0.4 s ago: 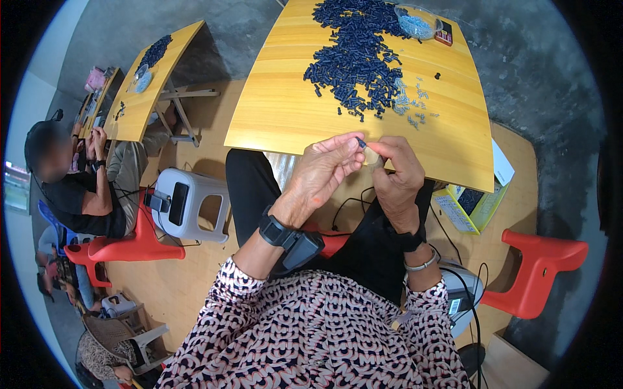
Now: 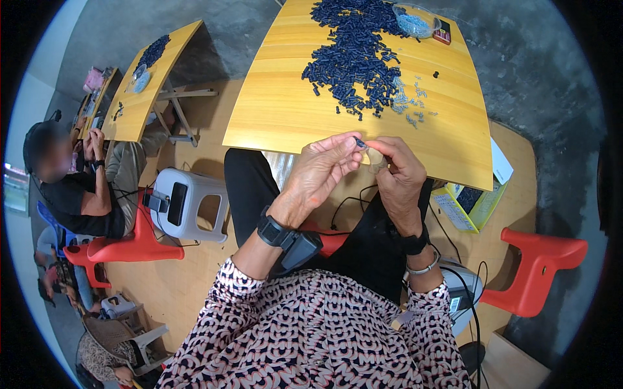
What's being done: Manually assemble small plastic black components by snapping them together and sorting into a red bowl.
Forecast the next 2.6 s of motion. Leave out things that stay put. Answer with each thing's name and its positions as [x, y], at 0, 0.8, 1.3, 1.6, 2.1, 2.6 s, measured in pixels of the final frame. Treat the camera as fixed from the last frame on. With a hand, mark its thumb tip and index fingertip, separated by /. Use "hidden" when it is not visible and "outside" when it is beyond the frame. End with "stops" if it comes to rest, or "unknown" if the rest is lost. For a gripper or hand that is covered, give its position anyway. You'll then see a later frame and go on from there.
small dark plastic component: [360, 144] [366, 151] [367, 157] [364, 153] [366, 160] [337, 144]
left hand: [348, 140]/[358, 137] [354, 148]/[364, 144] [357, 153]/[367, 151] [353, 151]/[364, 147] [357, 159]/[365, 155] [331, 143]/[341, 140]
right hand: [375, 159]/[372, 143] [378, 166]/[378, 153] [377, 164]/[374, 156] [373, 160]/[369, 152] [376, 171]/[371, 159] [375, 130]/[377, 126]

